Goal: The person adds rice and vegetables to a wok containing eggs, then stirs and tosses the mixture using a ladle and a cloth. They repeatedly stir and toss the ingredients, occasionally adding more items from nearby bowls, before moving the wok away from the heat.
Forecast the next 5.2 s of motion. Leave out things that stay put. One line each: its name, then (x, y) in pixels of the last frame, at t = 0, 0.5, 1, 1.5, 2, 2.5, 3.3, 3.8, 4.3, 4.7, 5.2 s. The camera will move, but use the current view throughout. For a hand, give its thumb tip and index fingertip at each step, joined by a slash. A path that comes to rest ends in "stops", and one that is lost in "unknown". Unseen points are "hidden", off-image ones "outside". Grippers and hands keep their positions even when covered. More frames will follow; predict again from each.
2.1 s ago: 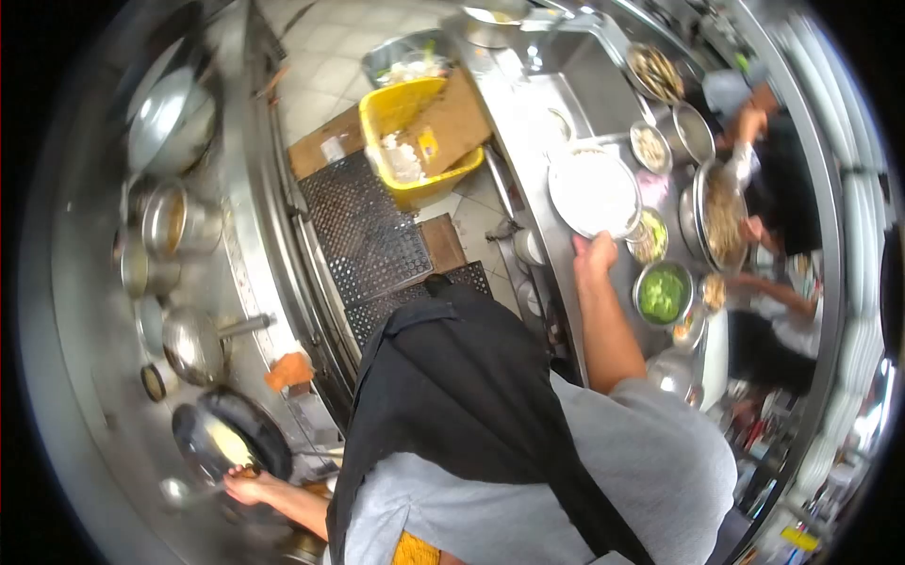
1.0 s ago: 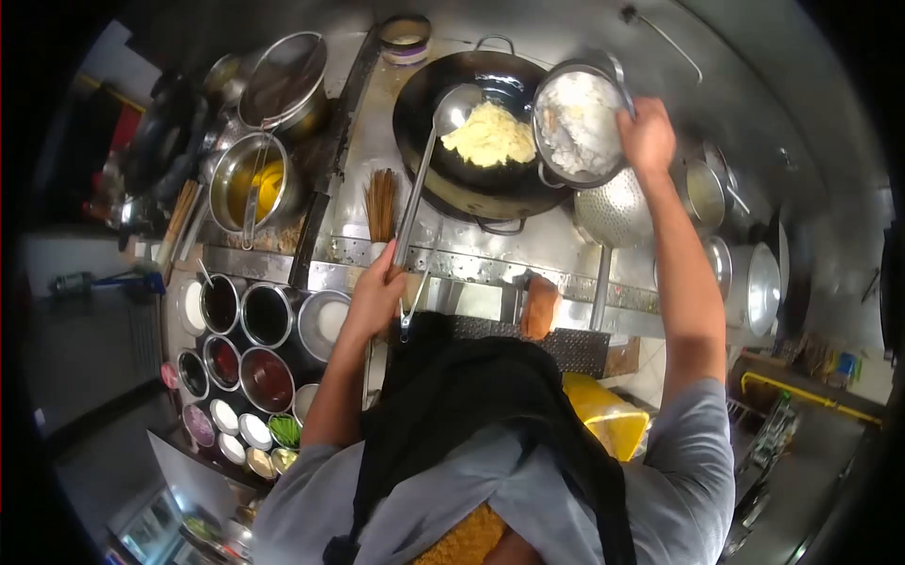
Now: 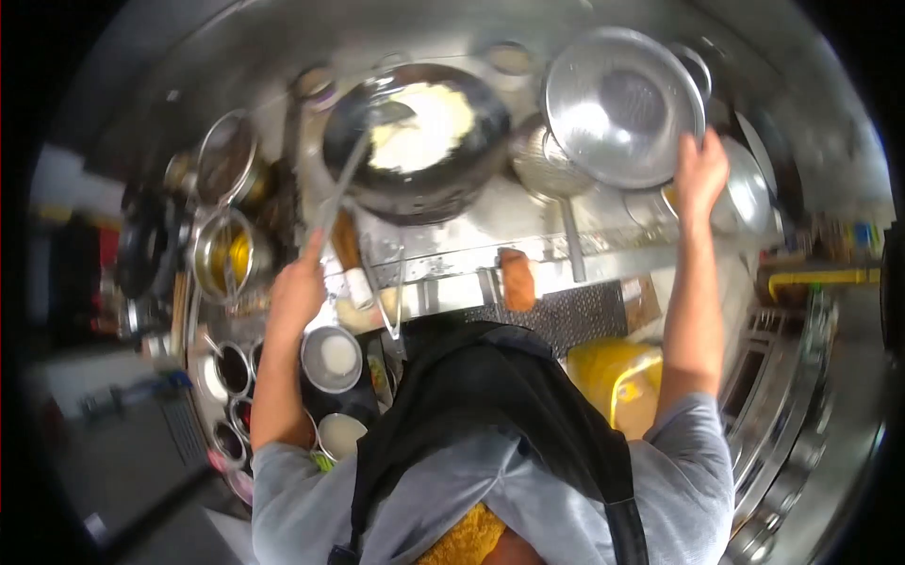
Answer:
black wok: (416, 130) (416, 130) (416, 130) (416, 130) (416, 130) (416, 130) (416, 130) (416, 130) (416, 130) (416, 130) (418, 154)
long metal ladle with wooden handle: (351, 167) (410, 166) (425, 166) (392, 179) (350, 196) (331, 193) (395, 193) (393, 204) (363, 160) (352, 137) (369, 206)
large steel colander bowl with handles: (624, 107) (662, 525) (641, 512) hidden hidden hidden hidden hidden hidden hidden hidden
small steel vegetable bowl: (552, 562) (552, 562) (552, 562) (568, 543) (664, 266) (439, 56) hidden hidden hidden hidden hidden
orange cloth: (518, 280) (518, 280) (518, 280) (518, 280) (518, 280) (518, 280) (518, 280) (518, 280) (512, 276) (522, 250) (461, 229)
left hand: (317, 268)/(317, 225) (366, 223)/(377, 186) (378, 212)/(385, 192) (391, 208)/(397, 188) (339, 305)/(324, 261) (319, 337)/(301, 290) (355, 262)/(362, 221) (366, 297)/(361, 249) (352, 261)/(340, 212) (327, 227)/(323, 180) (324, 314)/(331, 263)
right hand: (686, 133)/(689, 140) (645, 539)/(640, 538) (625, 530)/(623, 529) (583, 547)/(585, 546) (683, 281)/(694, 289) (475, 75)/(473, 68) (597, 511)/(595, 517) (646, 378)/(640, 378) (510, 279)/(526, 261) (528, 238)/(509, 236) (456, 214)/(449, 215)

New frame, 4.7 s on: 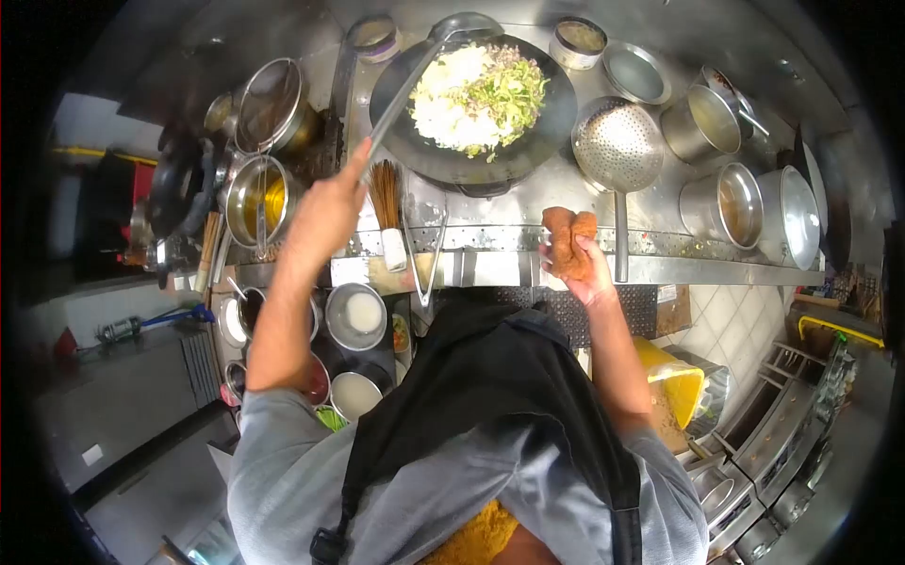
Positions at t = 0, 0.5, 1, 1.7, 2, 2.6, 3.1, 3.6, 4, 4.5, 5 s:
black wok: (472, 107) (473, 120) (486, 151) (472, 113) (475, 106) (475, 103) (475, 104) (481, 129) (491, 140) (472, 103) (474, 104)
long metal ladle with wooden handle: (403, 96) (413, 172) (437, 206) (428, 209) (447, 162) (438, 120) (416, 135) (425, 219) (438, 222) (420, 141) (450, 74)
orange cloth: (568, 240) (509, 206) (536, 266) (523, 192) (517, 190) (515, 190) (514, 190) (534, 216) (553, 249) (520, 186) (519, 191)
left hand: (366, 189)/(367, 138) (351, 279)/(364, 228) (397, 311)/(399, 266) (368, 337)/(369, 279) (404, 257)/(411, 217) (412, 218)/(406, 170) (392, 219)/(386, 181) (360, 335)/(371, 276) (398, 351)/(393, 304) (338, 130)/(397, 121) (440, 14)/(434, 32)
right hand: (577, 230)/(558, 223) (506, 190)/(499, 190) (530, 254)/(517, 251) (519, 173)/(511, 176) (510, 171)/(500, 176) (510, 173)/(501, 176) (511, 174)/(501, 177) (532, 194)/(520, 195) (551, 235)/(538, 226) (515, 168)/(504, 170) (516, 175)/(506, 178)

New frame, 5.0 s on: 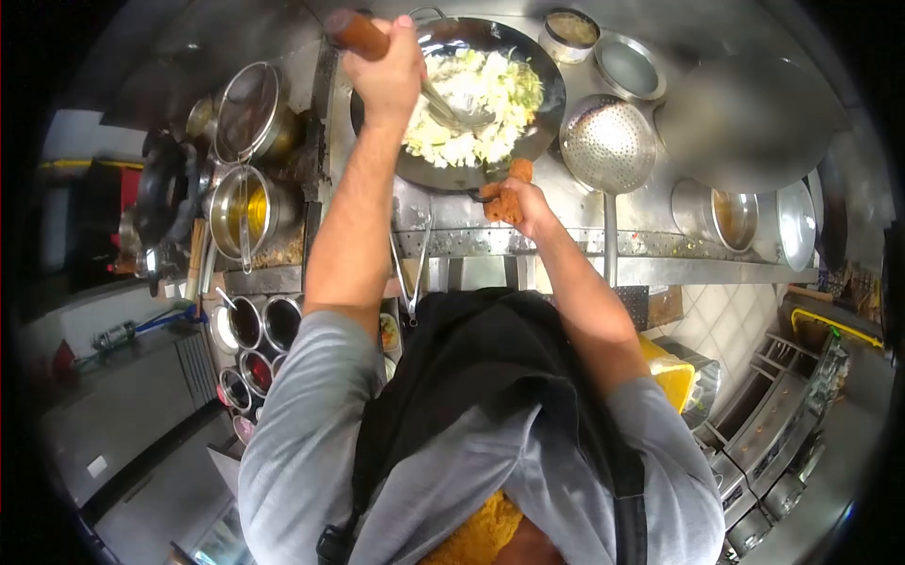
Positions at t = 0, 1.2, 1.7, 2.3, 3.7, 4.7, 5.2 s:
black wok: (458, 103) (463, 122) (478, 152) (481, 122) (467, 103) stops
long metal ladle with wooden handle: (424, 88) (424, 71) (408, 84) (452, 124) (436, 45) (433, 72) (414, 97)
orange cloth: (505, 196) (508, 217) (524, 280) (507, 219) (503, 199) stops
left hand: (411, 20)/(406, 40) outside outside (402, 2)/(393, 32) outside outside (384, 10)/(377, 29)
right hand: (501, 180)/(491, 182) (503, 203)/(491, 202) (524, 261)/(513, 242) (507, 210)/(493, 205) (501, 178)/(493, 179) stops

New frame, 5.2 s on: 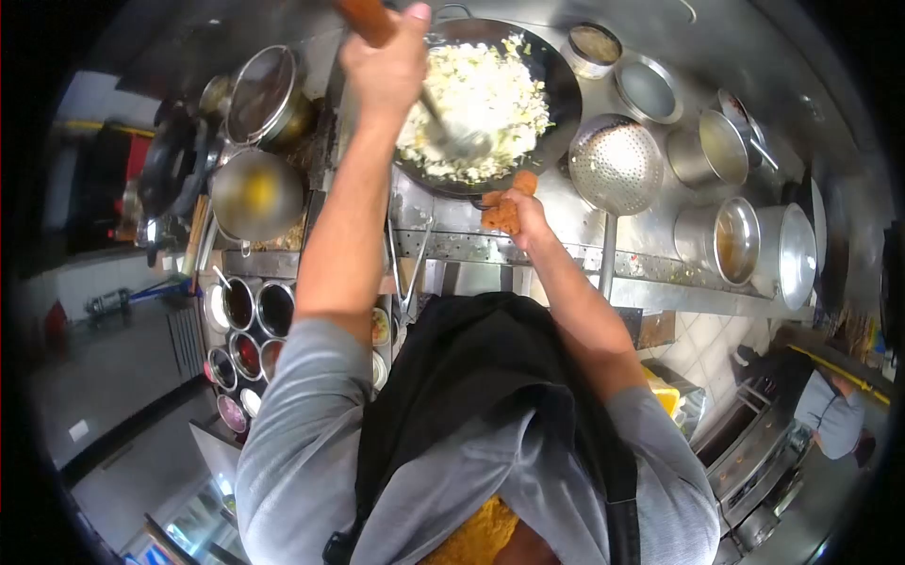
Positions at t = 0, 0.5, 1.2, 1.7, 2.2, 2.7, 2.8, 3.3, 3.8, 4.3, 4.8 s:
black wok: (478, 107) (476, 106) (481, 156) (490, 165) (479, 109) stops
long metal ladle with wooden handle: (426, 102) (386, 60) (421, 98) (432, 102) (431, 94) (456, 66) (459, 58) (478, 97) (415, 77) (398, 62) (426, 41)
orange cloth: (505, 206) (507, 208) (517, 281) (528, 287) (505, 207) stops
left hand: (406, 10)/(396, 29) outside outside outside outside/(408, 6) outside outside (491, 39)/(474, 57) outside outside/(345, 1) outside
right hand: (503, 191)/(493, 192) (505, 188)/(496, 187) (517, 268)/(505, 257) (532, 270)/(515, 260) (501, 190)/(492, 190) stops

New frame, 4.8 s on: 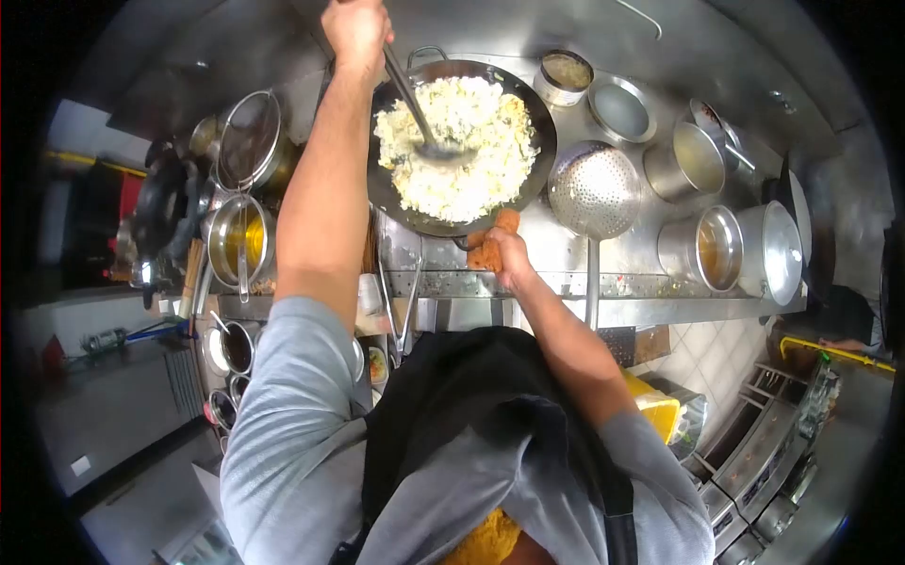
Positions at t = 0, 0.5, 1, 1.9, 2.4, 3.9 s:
black wok: (455, 147) (453, 148) (464, 189) (472, 209) (458, 151) (455, 147)
long metal ladle with wooden handle: (404, 90) (417, 94) (396, 139) (404, 171) (400, 139) (441, 114)
orange cloth: (489, 244) (489, 244) (500, 302) (517, 325) (486, 244) (486, 243)
left hand: outside/(369, 0) (367, 5)/(373, 28) (318, 16)/(319, 40) outside/(283, 48) (369, 34)/(365, 64) (422, 36)/(413, 51)
right hand: (487, 226)/(479, 225) (486, 227)/(475, 229) (496, 288)/(483, 287) (515, 308)/(502, 297) (483, 227)/(474, 227) (490, 220)/(481, 221)

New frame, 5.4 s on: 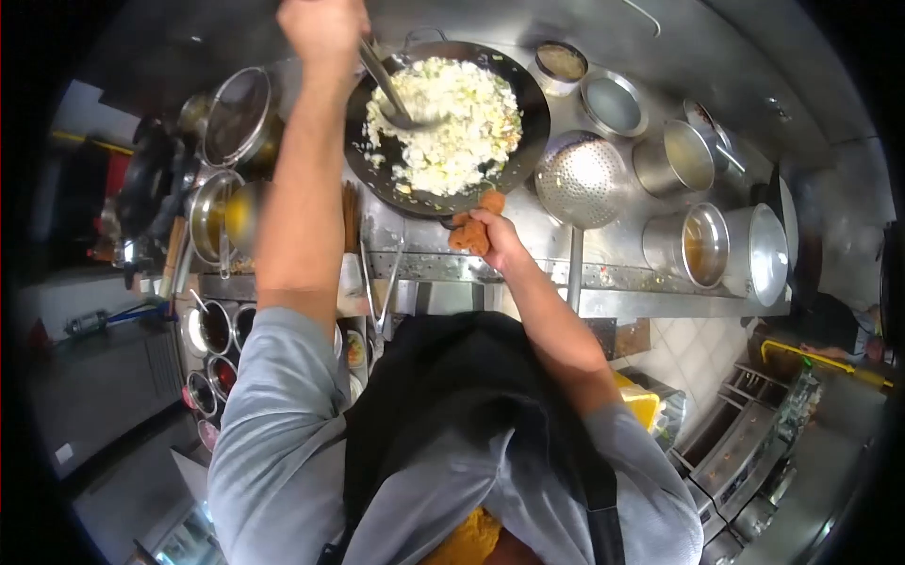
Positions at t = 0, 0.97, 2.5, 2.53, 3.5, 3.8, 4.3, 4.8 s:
black wok: (447, 129) (439, 163) (460, 187) (458, 180) (445, 131) stops
long metal ladle with wooden handle: (379, 76) (373, 139) (370, 126) (373, 123) (437, 111) (443, 102) (434, 111) (411, 141)
orange cloth: (474, 229) (470, 270) (506, 302) (505, 294) (476, 223) (476, 225) stops
left hand: outside outside outside/(232, 7) outside (408, 14)/(406, 32) outside/(420, 23) (439, 1)/(425, 22) (392, 22)/(388, 48)
right hand: (473, 208)/(462, 211) (467, 248)/(453, 251) (500, 279)/(487, 276) (499, 273)/(486, 271) (477, 208)/(470, 206) (476, 210)/(470, 208) (477, 208)/(469, 206) (479, 210)/(463, 218)

